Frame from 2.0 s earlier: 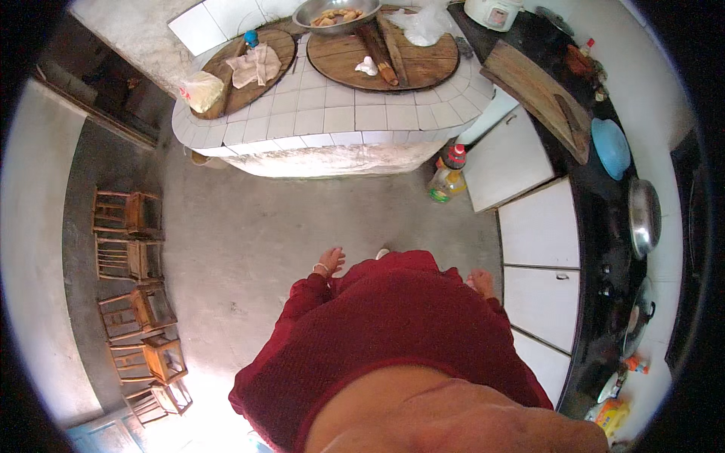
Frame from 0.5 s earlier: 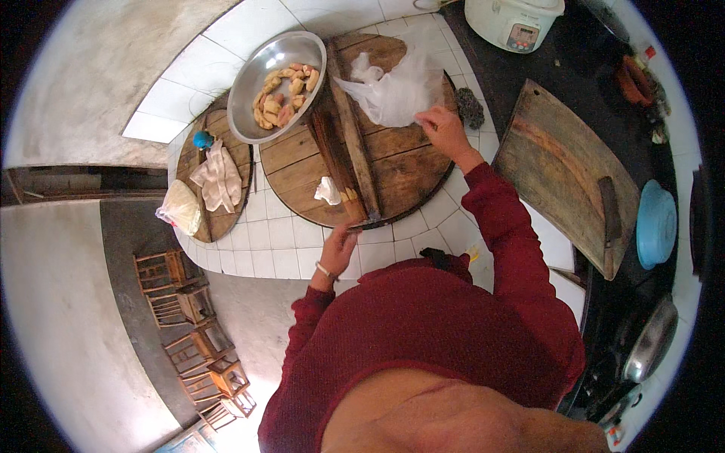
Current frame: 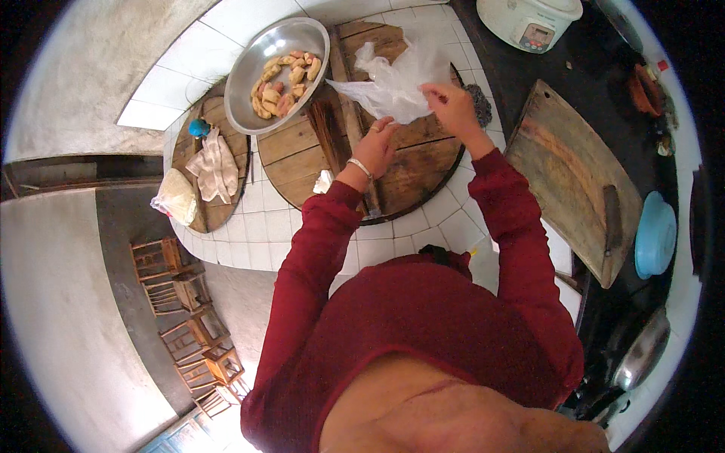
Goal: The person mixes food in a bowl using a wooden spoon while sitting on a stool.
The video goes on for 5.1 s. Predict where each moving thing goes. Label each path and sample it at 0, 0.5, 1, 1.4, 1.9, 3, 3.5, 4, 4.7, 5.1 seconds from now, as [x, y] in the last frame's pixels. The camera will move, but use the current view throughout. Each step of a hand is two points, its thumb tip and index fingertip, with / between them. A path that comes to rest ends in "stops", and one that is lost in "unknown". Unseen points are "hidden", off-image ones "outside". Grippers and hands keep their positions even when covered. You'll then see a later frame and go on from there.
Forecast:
small white lump: hidden hidden hidden hidden [416, 92] [418, 88] [418, 91] [456, 76] [440, 152] [376, 193]
left hand: [389, 146]/[401, 127] [396, 158]/[409, 138] [398, 163]/[412, 144] [400, 164]/[411, 146] [404, 165]/[414, 147] [402, 166]/[413, 146] [401, 163]/[412, 143] [388, 127]/[388, 104] [385, 155]/[373, 125] [345, 282]/[339, 268]
right hand: [429, 94]/[426, 89] [424, 84]/[418, 76] [410, 97]/[409, 87] [408, 104]/[407, 91] [411, 81]/[409, 85] [418, 77]/[410, 79] [418, 80]/[410, 84] [463, 67]/[451, 67] [444, 137]/[433, 141] [372, 177]/[367, 185]

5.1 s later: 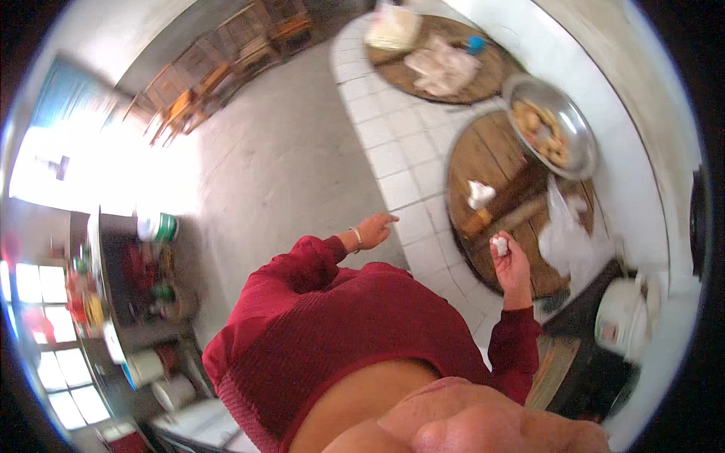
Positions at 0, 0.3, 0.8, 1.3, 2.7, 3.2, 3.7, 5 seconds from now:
small white lump: [500, 245] [396, 197] [207, 221] [150, 251] hidden hidden hidden hidden
left hand: [389, 232]/[399, 221] [311, 265]/[316, 254] [228, 307]/[226, 299] [207, 336]/[208, 335] [193, 345]/[198, 347] [187, 346]/[190, 345] [201, 353]/[203, 351] [166, 117]/[170, 108]
right hand: [513, 239]/[504, 235] [402, 189]/[391, 188] [205, 211]/[202, 216] [146, 246]/[148, 251] [90, 308]/[89, 307] [85, 308]/[87, 305] [99, 275]/[103, 278] [165, 113]/[167, 112]

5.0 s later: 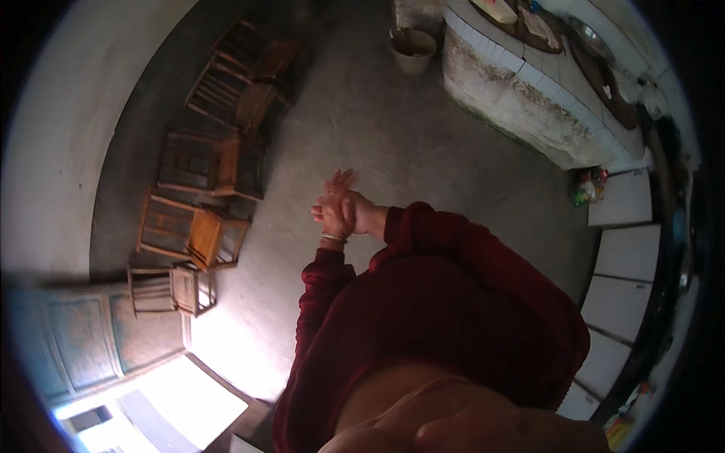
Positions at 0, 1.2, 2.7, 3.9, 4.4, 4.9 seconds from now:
left hand: [348, 197]/[341, 179] [297, 119]/[299, 121] [288, 68]/[287, 74] [291, 62]/[291, 69] [293, 61]/[295, 66] [319, 18]/[319, 23]
right hand: [333, 196]/[318, 199] [378, 37]/[376, 44] [381, 46]/[387, 47] [384, 55]/[385, 58] [399, 49]/[398, 51] [388, 41]/[387, 49]

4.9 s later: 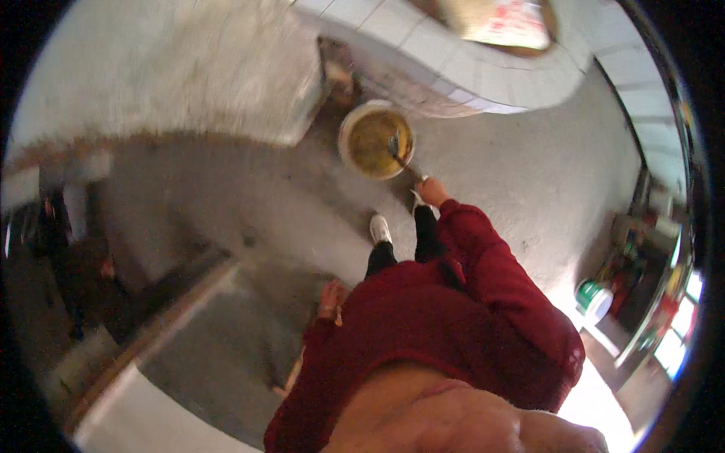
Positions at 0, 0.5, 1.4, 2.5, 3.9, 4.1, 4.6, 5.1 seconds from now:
metal spatula with wooden handle: [403, 163] [518, 225] [549, 296] [631, 308] [679, 297] [605, 221] stops
left hand: [335, 282]/[341, 280] [367, 209]/[363, 214] [620, 180]/[619, 183] [655, 197]/[652, 197] [674, 248]/[672, 250] [676, 260]/[672, 262] [679, 274]/[675, 278] [674, 273]/[670, 277]
right hand: [418, 183]/[426, 187] [503, 247]/[497, 254] [538, 296]/[536, 295] [626, 300]/[628, 296] [674, 305]/[674, 306] [681, 293]/[682, 295] [686, 282]/[685, 286] [685, 295]/[684, 293]

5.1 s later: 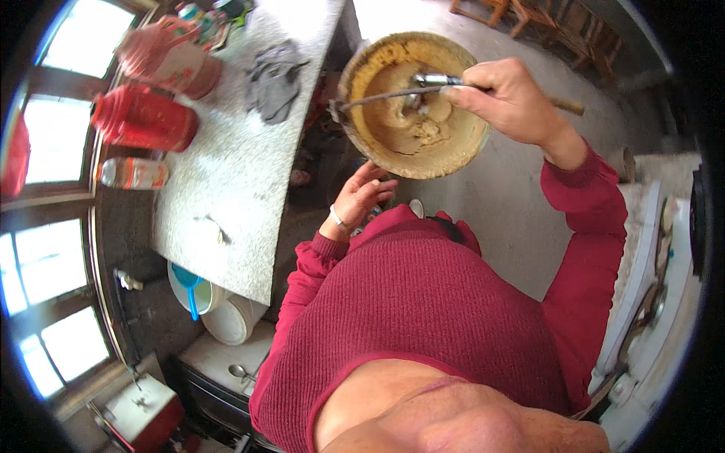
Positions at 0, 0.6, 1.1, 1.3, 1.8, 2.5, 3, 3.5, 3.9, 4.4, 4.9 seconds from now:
yellow-crusted feed bucket with wire handle: [412, 106] [469, 172] [459, 175] stops
red thermos flask: [145, 119] [145, 119] [145, 119] [145, 119] [145, 119] [146, 118] [144, 122] [165, 162] [249, 220] [445, 268] [469, 264]
dark round thermos stopper: hidden hidden hidden hidden [97, 108] [97, 108] [97, 108] [97, 108] [97, 108] [402, 230] [410, 224]
left hand: [375, 184]/[378, 162] [381, 234]/[381, 223] [397, 234]/[397, 223] [403, 217]/[406, 209] [354, 207]/[360, 203] [255, 252]/[256, 243] [247, 259]/[247, 251] [204, 247]/[205, 238] [176, 252]/[159, 232] [409, 260]/[424, 239] [424, 239]/[431, 224]
right hand: [451, 97]/[478, 109] [476, 171]/[479, 174] [465, 187]/[465, 182] [458, 184]/[458, 188] [388, 116]/[385, 119] [149, 119]/[151, 111] [139, 119]/[146, 119] [168, 143]/[182, 145] [281, 217]/[300, 220] [461, 292]/[468, 292] [474, 274]/[474, 277]

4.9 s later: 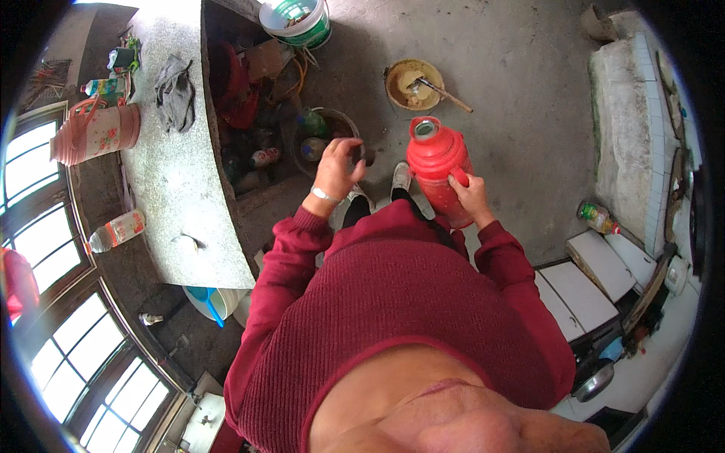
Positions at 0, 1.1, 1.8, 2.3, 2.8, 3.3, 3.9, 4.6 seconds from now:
red thermos flask: [442, 170] [453, 161] [450, 156] [451, 152] [451, 148] [450, 148] [449, 146] [417, 130]
dark round thermos stopper: [359, 153] [308, 217] [310, 221] [315, 221] [318, 222] [320, 222] [320, 221] [346, 119]
left hand: [359, 163]/[359, 144] [308, 215]/[302, 203] [311, 218]/[305, 208] [315, 221]/[308, 210] [315, 223]/[308, 213] [315, 223]/[307, 213] [314, 223]/[307, 213] [333, 139]/[323, 117]
right hand: [451, 179]/[455, 182] [456, 146]/[460, 157] [451, 137]/[457, 151] [452, 132]/[457, 145] [449, 125]/[455, 140] [447, 124]/[454, 138] [448, 125]/[453, 135] [441, 139]/[446, 143]

